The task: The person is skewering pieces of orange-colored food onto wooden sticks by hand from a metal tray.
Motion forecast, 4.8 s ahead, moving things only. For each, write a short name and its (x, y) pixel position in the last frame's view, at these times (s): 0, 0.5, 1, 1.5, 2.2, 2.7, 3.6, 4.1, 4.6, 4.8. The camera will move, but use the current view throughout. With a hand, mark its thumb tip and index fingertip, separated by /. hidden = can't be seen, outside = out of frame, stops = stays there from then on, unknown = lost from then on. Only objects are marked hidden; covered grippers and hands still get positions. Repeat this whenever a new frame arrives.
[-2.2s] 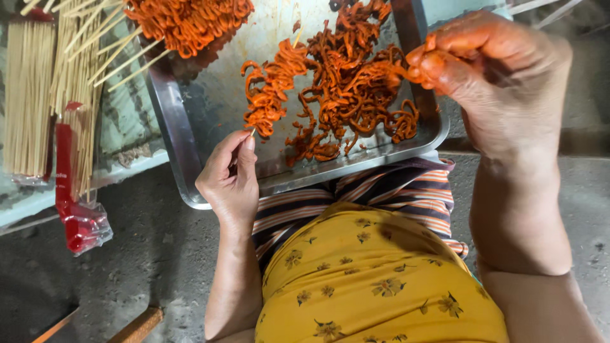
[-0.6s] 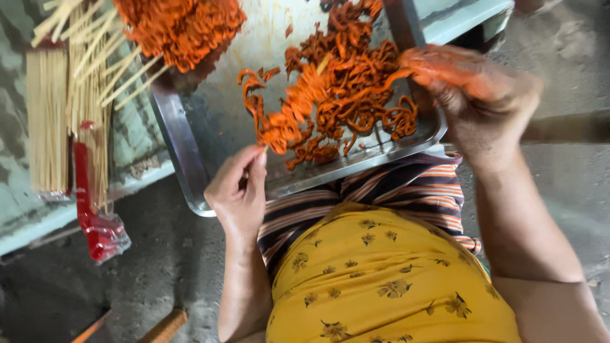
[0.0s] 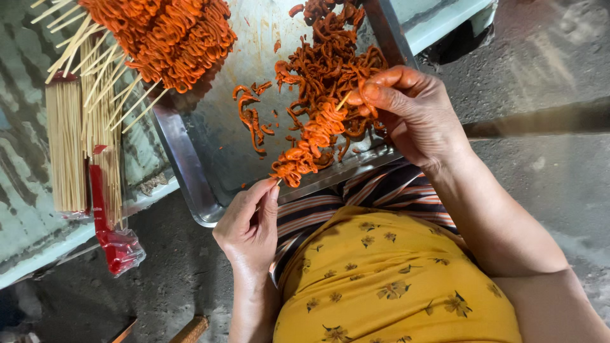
long orange food strand: (367, 107) (362, 106) (360, 109) (347, 104) (355, 105) (343, 102) (357, 92) (354, 93) (347, 92) (351, 96)
right hand: (376, 88)/(373, 81) (373, 89)/(366, 80) (368, 98)/(365, 85) (357, 98)/(354, 83) (384, 91)/(385, 81) (374, 91)/(362, 76) (377, 84)/(369, 79) (373, 92)/(365, 81) (378, 87)/(358, 79) (373, 83)/(358, 85)

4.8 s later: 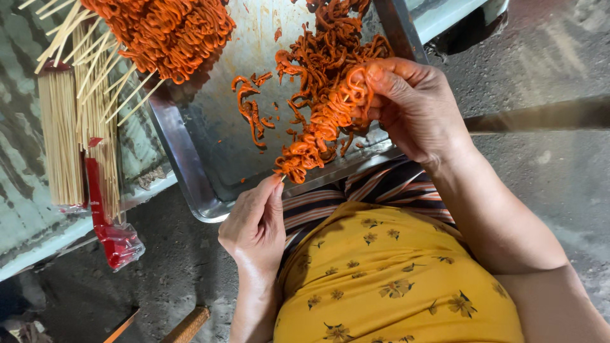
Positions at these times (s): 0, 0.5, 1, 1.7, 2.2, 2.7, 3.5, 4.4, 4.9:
long orange food strand: (356, 86) (355, 92) (346, 101) (347, 99) (351, 96) (355, 91) (350, 100) (351, 93) (350, 91)
right hand: (380, 73)/(365, 75) (376, 80)/(364, 80) (368, 98)/(360, 90) (358, 130)/(351, 104) (388, 84)/(388, 74) (380, 82)/(375, 72) (371, 90)/(369, 79) (376, 83)/(366, 75) (371, 82)/(367, 76)

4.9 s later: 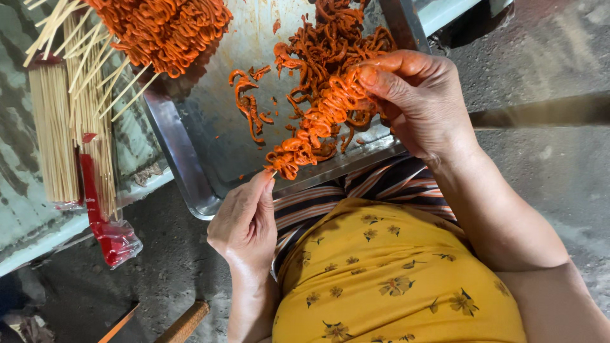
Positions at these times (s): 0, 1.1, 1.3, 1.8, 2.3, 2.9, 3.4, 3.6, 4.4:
wooden skewer threaded with orange food: (318, 122) (318, 136) (319, 134) (321, 138) (318, 131) (328, 135) (324, 136) stops
long orange food strand: (351, 84) (350, 102) (352, 100) (348, 106) (344, 95) (363, 90) (355, 93) stops
left hand: (270, 179)/(263, 171) (268, 185)/(259, 179) (270, 186)/(261, 178) (272, 189)/(267, 179) (273, 187)/(267, 181) (279, 188)/(274, 182) (275, 189)/(271, 180) stops
right hand: (373, 75)/(369, 68) (372, 95)/(369, 81) (374, 90)/(369, 76) (365, 103)/(359, 85) (395, 87)/(378, 98) (401, 68)/(386, 61) (389, 77)/(382, 71) (384, 78)/(378, 69) (377, 87)/(376, 73)

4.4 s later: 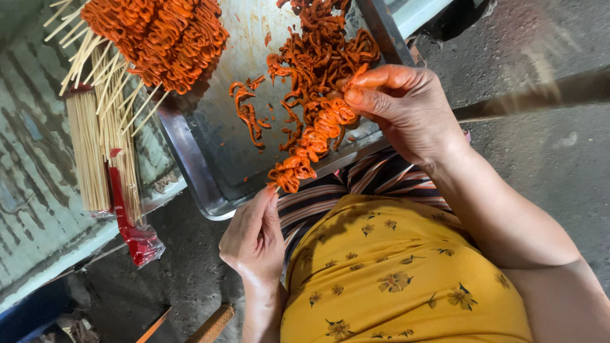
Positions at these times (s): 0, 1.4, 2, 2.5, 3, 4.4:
wooden skewer threaded with orange food: (312, 144) (314, 140) (313, 140) (277, 124) (291, 127) (308, 141)
long orange food strand: (343, 101) (340, 106) (340, 108) (288, 84) (307, 89) (327, 107)
left hand: (273, 195)/(266, 188) (271, 195)/(264, 188) (268, 195)/(260, 187) (256, 189)/(247, 181) (259, 187)/(252, 181) (269, 196)/(264, 191)
right hand: (362, 93)/(360, 80) (365, 91)/(359, 84) (365, 94)/(362, 87) (363, 91)/(351, 90) (360, 73)/(344, 75) (367, 82)/(329, 73)

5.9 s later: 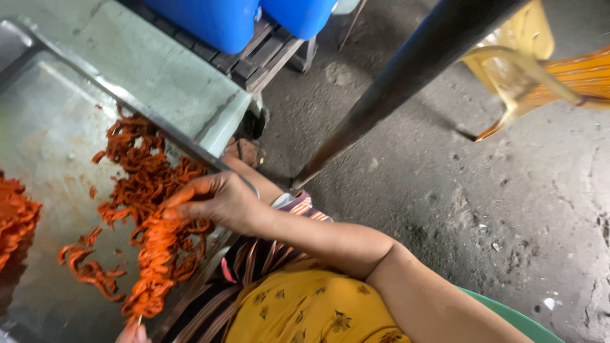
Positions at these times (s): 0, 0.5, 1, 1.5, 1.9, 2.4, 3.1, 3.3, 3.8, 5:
wooden skewer threaded with orange food: (155, 262) (155, 255) (160, 259) (167, 247) (174, 244) (170, 235) (170, 229) (171, 225) (179, 220) (21, 224)
right hand: (175, 212)/(168, 207) (169, 204)/(162, 200) (173, 209)/(167, 206) (188, 198)/(167, 190) (186, 216)/(175, 198) (191, 220)/(176, 193) (162, 269)/(147, 244) (174, 275)/(154, 247) (186, 262)/(168, 236) (209, 219)/(199, 213)

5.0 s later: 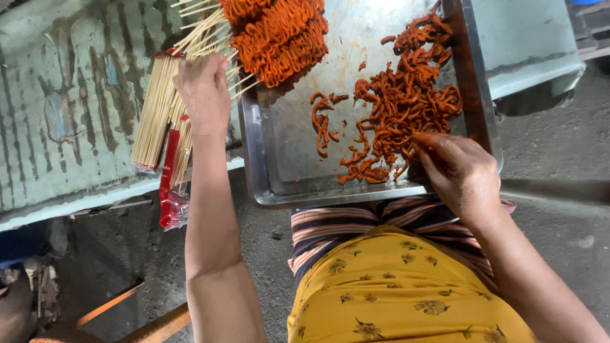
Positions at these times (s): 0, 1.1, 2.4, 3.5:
wooden skewer threaded with orange food: (279, 36) (396, 115) (278, 49) (278, 49)
left hand: (225, 61)/(223, 63) (329, 135)/(327, 129) (230, 84)/(228, 85) (200, 121)/(198, 118)
right hand: (420, 149)/(421, 136) (418, 113)/(420, 92) (412, 150)/(417, 134) (411, 140)/(414, 130)

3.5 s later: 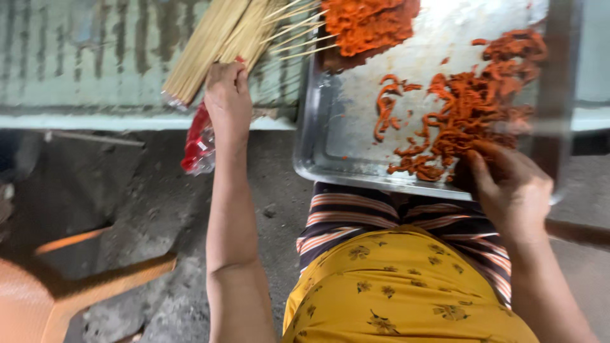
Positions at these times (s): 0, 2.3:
left hand: (243, 74)/(241, 70) (369, 110)/(366, 99)
right hand: (471, 149)/(477, 140) (439, 162)/(452, 140)

